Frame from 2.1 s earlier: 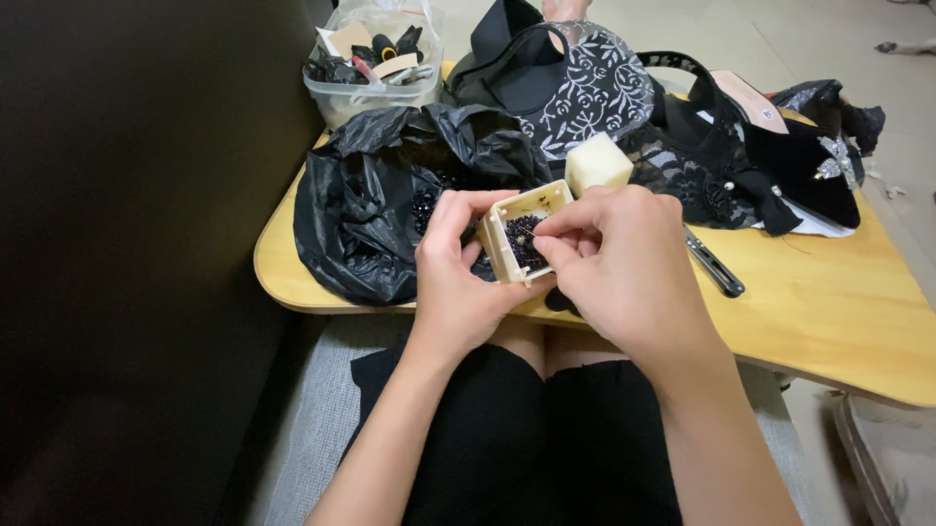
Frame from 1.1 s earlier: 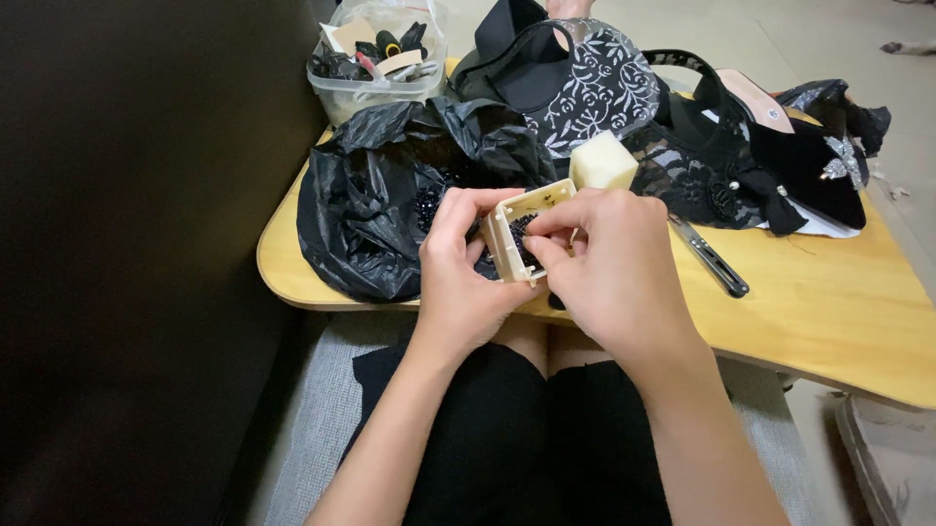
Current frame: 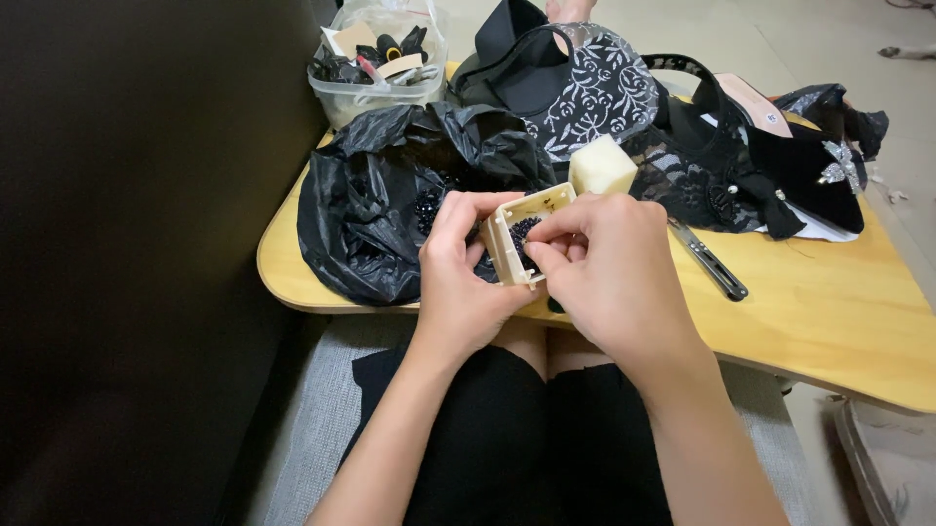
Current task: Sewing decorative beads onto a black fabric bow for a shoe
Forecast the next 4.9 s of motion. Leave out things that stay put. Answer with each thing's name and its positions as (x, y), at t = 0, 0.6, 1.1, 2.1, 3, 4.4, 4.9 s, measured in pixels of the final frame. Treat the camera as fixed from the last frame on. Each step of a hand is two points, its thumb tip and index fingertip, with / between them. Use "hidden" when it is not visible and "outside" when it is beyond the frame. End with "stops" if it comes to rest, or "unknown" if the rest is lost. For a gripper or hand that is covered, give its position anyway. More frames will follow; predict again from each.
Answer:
cream square bead box: (524, 234) (518, 233) (521, 232) (518, 233) (516, 234) (441, 48) (570, 147)
sewing needle with black thread: (525, 243) hidden hidden hidden hidden (677, 183) (735, 167)
left hand: (544, 285)/(523, 205) (538, 283)/(524, 206) (538, 280)/(521, 204) (541, 283)/(524, 205) (537, 277)/(523, 205) (451, 64)/(387, 26) (561, 138)/(529, 140)
right hand: (540, 257)/(535, 238) (540, 254)/(521, 221) (538, 254)/(527, 230) (537, 252)/(524, 229) (536, 252)/(517, 225) (686, 209)/(687, 195) (741, 195)/(743, 185)

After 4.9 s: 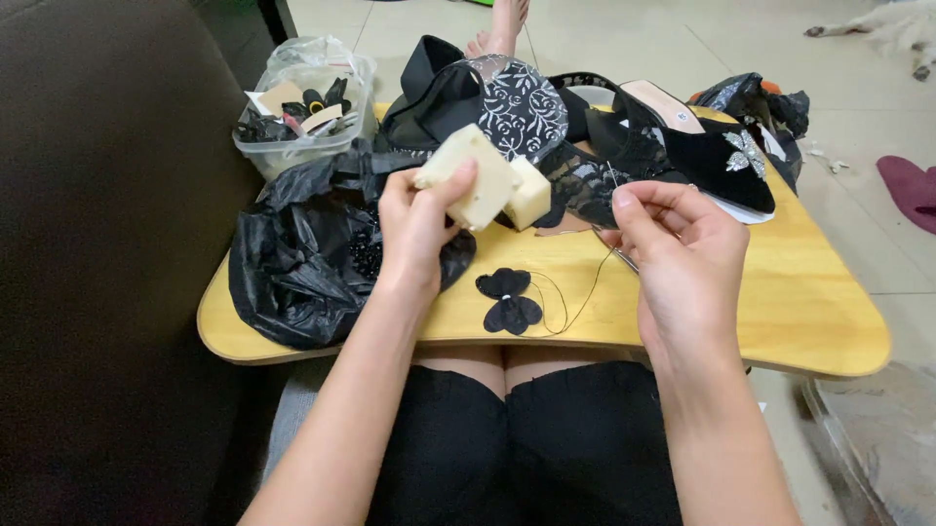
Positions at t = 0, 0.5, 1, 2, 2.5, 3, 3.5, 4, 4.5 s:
cream square bead box: (471, 175) (442, 172) (417, 186) stops
black fabric bow: (507, 300) (507, 300) (507, 300) (507, 300) (424, 324) (503, 353) (480, 334) (492, 332) (493, 337)
sewing needle with black thread: (611, 177) (598, 174) (498, 215) (505, 259) (683, 200) (627, 232) (568, 265) (507, 299) (503, 296)
black plastic bag of beads: (339, 245) (293, 244) (275, 254) stops
left hand: (459, 169)/(440, 172) (469, 190)/(417, 159) (484, 225)/(496, 207) (498, 278)/(510, 282) (430, 270)/(452, 279) (501, 313)/(509, 321) (474, 306)/(475, 309) (489, 338)/(492, 320) (484, 336)/(482, 325)
right hand: (620, 201)/(622, 191) (605, 199)/(607, 193) (501, 235)/(492, 221) (562, 227)/(547, 230) (703, 204)/(695, 209) (492, 279)/(469, 292) (500, 310)/(505, 332) (518, 296)/(512, 302) (511, 302)/(508, 310)

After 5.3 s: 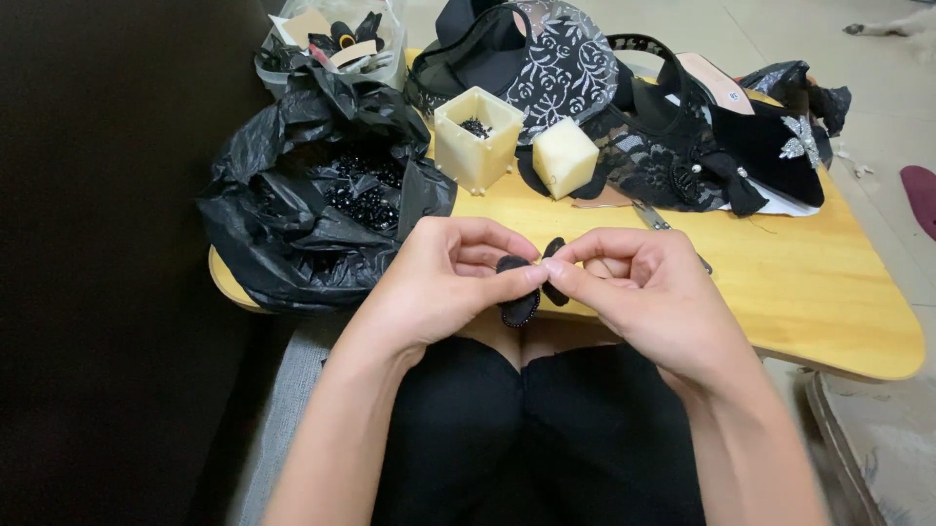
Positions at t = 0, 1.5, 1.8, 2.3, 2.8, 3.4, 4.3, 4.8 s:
black fabric bow: (532, 283) (487, 239) (470, 235) (485, 267) (545, 380) (544, 380) (445, 284) (525, 267)
sewing needle with black thread: (544, 263) (633, 215) (661, 204) (649, 203) (598, 244) (577, 262) (628, 210) (610, 226)
left hand: (536, 281)/(532, 267) (486, 258)/(497, 229) (470, 255)/(477, 222) (485, 271)/(486, 233) (594, 254)/(592, 278) (574, 249)/(574, 294) (470, 193)/(475, 233) (549, 273)/(562, 287)
right hand: (557, 273)/(549, 274) (649, 221)/(636, 228) (677, 206)/(669, 214) (674, 209)/(664, 214) (616, 249)/(601, 249) (589, 278)/(586, 268) (643, 220)/(644, 224) (538, 239)/(512, 245)

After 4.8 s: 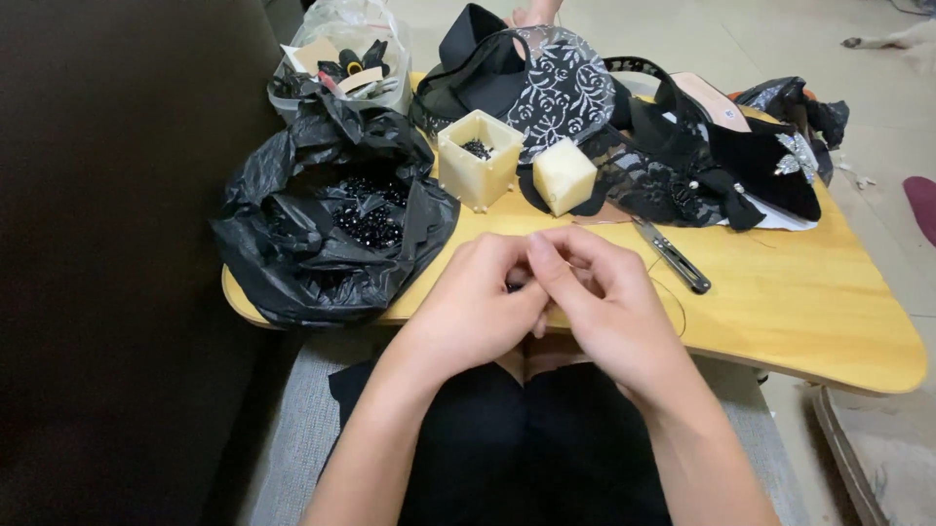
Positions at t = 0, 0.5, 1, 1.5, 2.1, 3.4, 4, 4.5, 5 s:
black fabric bow: (521, 281) (512, 321) (524, 311) (554, 306) (570, 285) (582, 285) stops
sewing needle with black thread: (603, 239) (584, 255) (564, 272) (560, 275) (563, 255) (577, 255) stops
left hand: (544, 286)/(558, 299) (535, 303)/(537, 318) (526, 305)/(539, 272) (542, 309)/(544, 294) (552, 277)/(554, 268) (561, 266)/(569, 266) (572, 270)/(570, 257) (564, 262)/(571, 262) (563, 267)/(571, 263)
right hand: (533, 253)/(508, 259) (542, 296)/(549, 323) (583, 272)/(573, 287) (576, 277)/(565, 283) (575, 267)/(572, 267) (592, 266)/(594, 258) (595, 265)/(599, 255) stops

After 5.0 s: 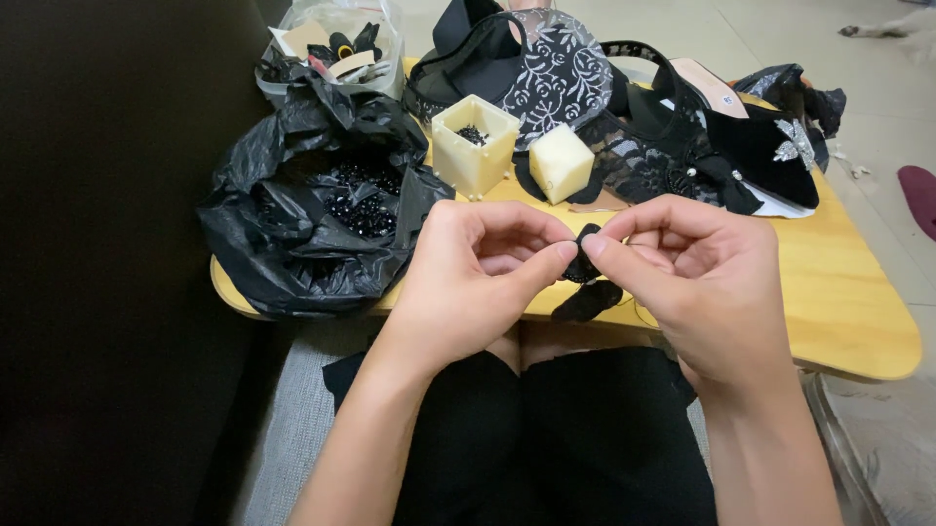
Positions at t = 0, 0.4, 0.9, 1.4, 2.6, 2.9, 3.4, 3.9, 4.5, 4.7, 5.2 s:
black fabric bow: (586, 275) (543, 257) (315, 142) (257, 127) (538, 192) (555, 190) (561, 192) (566, 192) (571, 194) (573, 193) (562, 203)
sewing needle with black thread: (584, 241) (596, 238) (767, 188) (804, 202) (537, 195) (541, 196) (549, 198) (555, 197) (557, 198) (557, 199) (557, 206)
left hand: (564, 257)/(572, 252) (508, 238)/(516, 229) (272, 123)/(272, 113) (200, 110)/(199, 106) (501, 200)/(502, 183) (514, 200)/(515, 182) (521, 202)/(521, 183) (528, 203)/(528, 184) (530, 204)/(531, 184) (531, 205)/(533, 187) (537, 214)/(529, 194)
right hand: (600, 251)/(605, 245) (616, 248)/(603, 247) (802, 195)/(789, 218) (833, 206)/(826, 213) (562, 223)/(559, 220) (569, 226)/(567, 227) (573, 224)/(575, 224) (582, 225)/(584, 225) (583, 227)/(582, 223) (579, 224)/(578, 225) (570, 229)/(570, 235)

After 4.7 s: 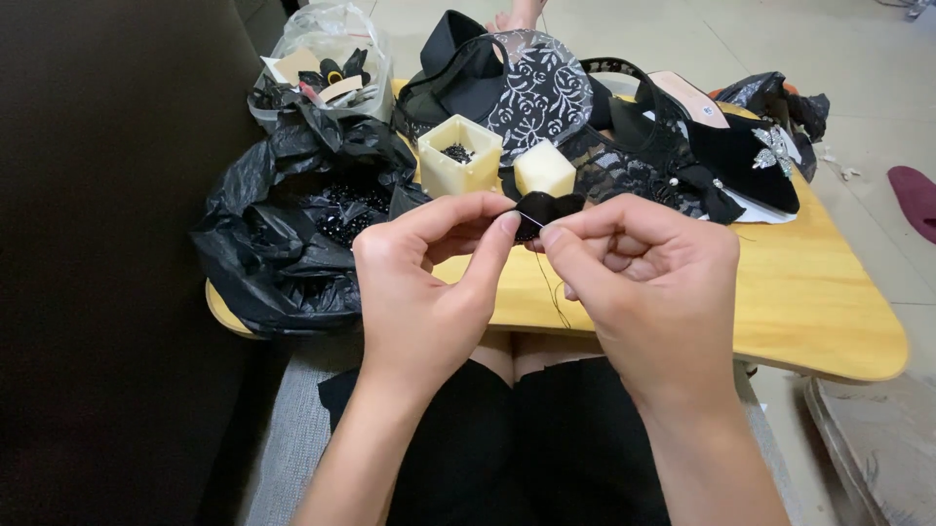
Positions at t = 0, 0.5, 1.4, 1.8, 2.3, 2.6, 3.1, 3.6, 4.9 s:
black fabric bow: (546, 215) (537, 224) (530, 226) (539, 234) (581, 294) (543, 281) (190, 211) (475, 268) (556, 256)
sewing needle with black thread: (532, 221) (532, 227) (519, 224) (531, 231) (626, 216) (670, 209) (730, 199) (563, 223) hidden
left hand: (506, 228)/(507, 210) (513, 235)/(506, 216) (501, 235)/(502, 220) (518, 242)/(519, 229) (529, 272)/(539, 258) (487, 258)/(509, 244) (195, 218)/(203, 193) (434, 237)/(446, 232) (503, 207)/(529, 226)
right hand: (554, 244)/(553, 245) (546, 248)/(546, 254) (539, 240)/(523, 231) (542, 246)/(539, 236) (581, 219)/(549, 233) (663, 194)/(651, 201) (749, 210)/(738, 223) (586, 229)/(565, 229) (597, 216)/(575, 222)

